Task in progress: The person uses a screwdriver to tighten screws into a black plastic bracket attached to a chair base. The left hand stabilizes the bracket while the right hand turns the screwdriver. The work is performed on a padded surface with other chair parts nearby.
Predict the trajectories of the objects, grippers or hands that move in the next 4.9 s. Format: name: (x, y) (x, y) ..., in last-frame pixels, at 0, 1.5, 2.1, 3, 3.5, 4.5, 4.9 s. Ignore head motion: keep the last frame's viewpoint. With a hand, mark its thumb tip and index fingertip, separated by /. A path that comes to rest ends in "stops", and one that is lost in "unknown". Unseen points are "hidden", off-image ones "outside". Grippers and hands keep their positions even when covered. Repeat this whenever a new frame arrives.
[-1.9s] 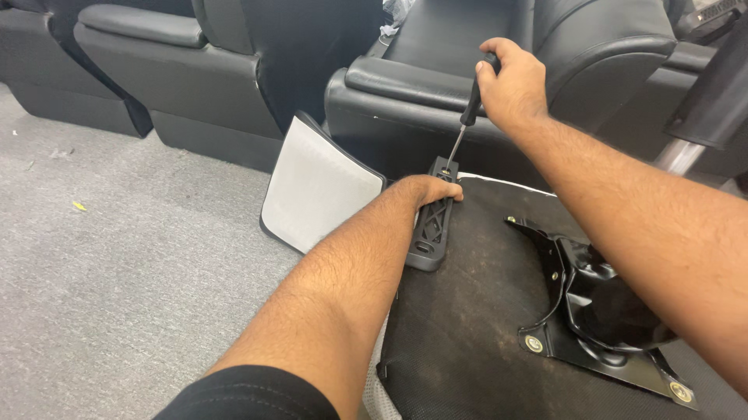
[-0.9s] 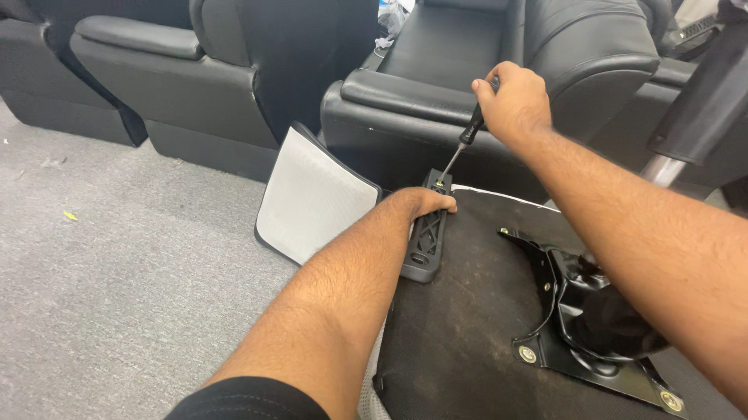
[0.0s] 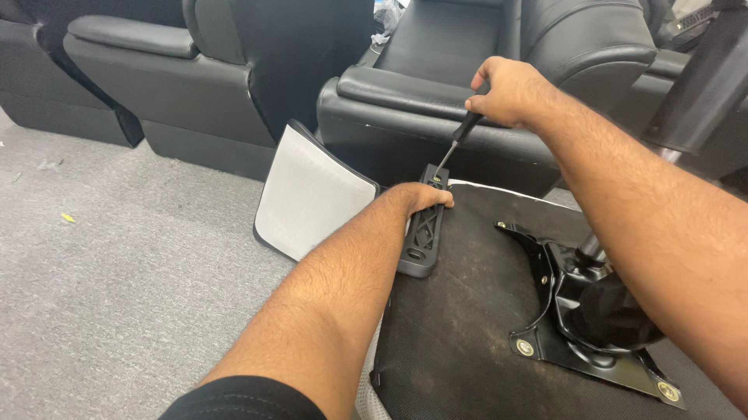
right hand: (469, 108)/(483, 86) (466, 87)/(492, 82) (467, 86)/(492, 83) (464, 87)/(494, 81) (467, 87)/(492, 87) (468, 88)/(505, 64) (465, 83)/(486, 75)

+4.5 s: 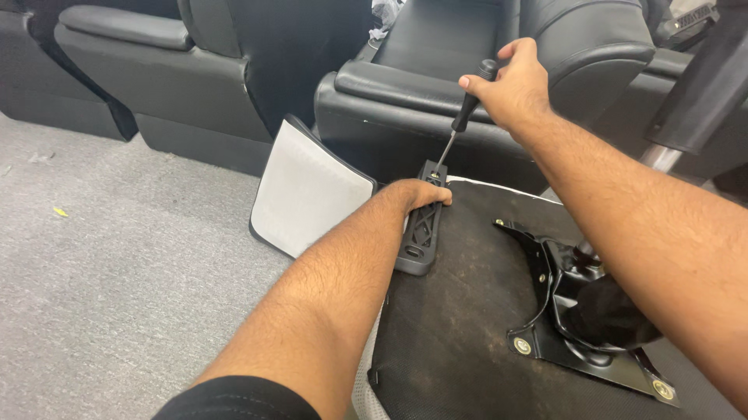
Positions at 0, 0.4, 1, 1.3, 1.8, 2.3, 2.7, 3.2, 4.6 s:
right hand: (467, 84)/(504, 61) (464, 79)/(485, 71) (467, 87)/(481, 69) (472, 87)/(484, 69) (460, 78)/(481, 68) (470, 86)/(496, 81) (464, 97)/(469, 88) (466, 95)/(466, 87) (460, 110)/(455, 88)

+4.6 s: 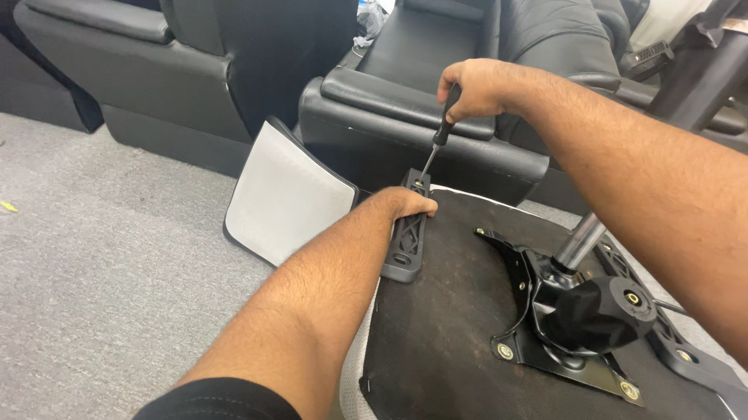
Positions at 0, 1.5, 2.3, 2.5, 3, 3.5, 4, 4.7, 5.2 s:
black-handled screwdriver: (443, 133) (465, 132) (456, 135) (451, 134) (450, 135) (450, 136) (442, 133) (441, 130) (450, 135)
right hand: (452, 123)/(447, 102) (467, 93)/(487, 91) (461, 108)/(475, 81) (459, 108)/(472, 82) (458, 109)/(471, 82) (456, 111)/(464, 78) (443, 88)/(459, 80) (443, 90)/(454, 73) (463, 85)/(470, 66)

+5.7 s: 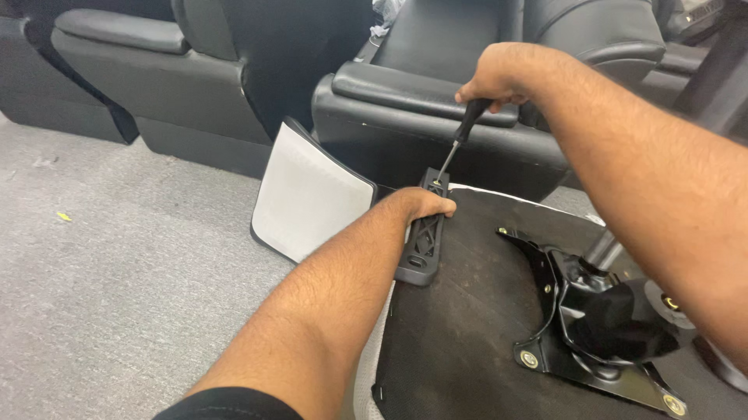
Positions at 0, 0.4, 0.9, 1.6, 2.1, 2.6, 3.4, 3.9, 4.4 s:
right hand: (464, 101)/(490, 105) (477, 118)/(476, 113) (464, 105)/(484, 92) (464, 119)/(472, 101) (471, 113)/(488, 101) (459, 105)/(490, 100) (475, 94)/(499, 104) (463, 110)/(497, 113) (448, 118)/(459, 90)

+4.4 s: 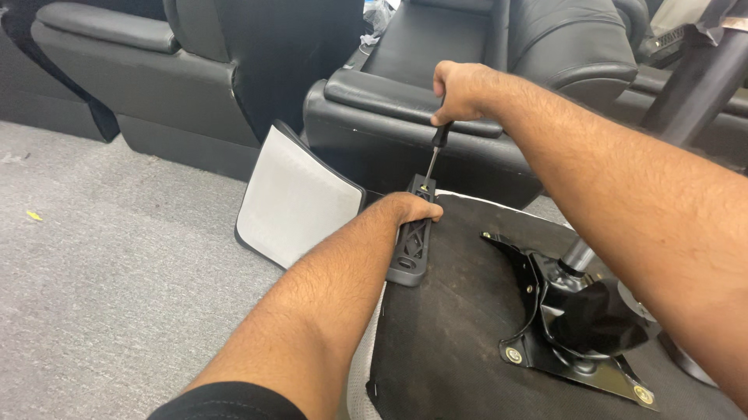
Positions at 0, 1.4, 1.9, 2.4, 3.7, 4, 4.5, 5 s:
right hand: (435, 122)/(445, 96) (457, 119)/(475, 111) (442, 110)/(469, 95) (454, 106)/(478, 85) (456, 114)/(456, 106) (456, 103)/(473, 87) (453, 122)/(453, 114) (459, 113)/(466, 107)

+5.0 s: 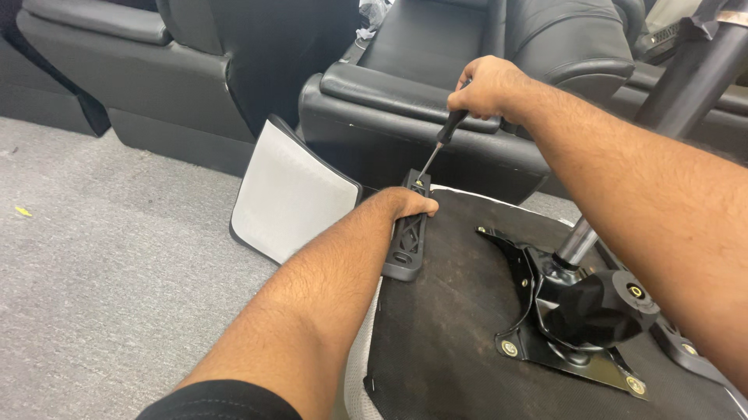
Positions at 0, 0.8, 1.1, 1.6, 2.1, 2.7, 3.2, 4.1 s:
right hand: (456, 106)/(463, 100) (459, 100)/(469, 95) (458, 105)/(469, 102) (441, 90)/(470, 87) (450, 120)/(448, 102) (451, 82)/(471, 84) (451, 90)/(472, 71) (456, 84)/(479, 67)

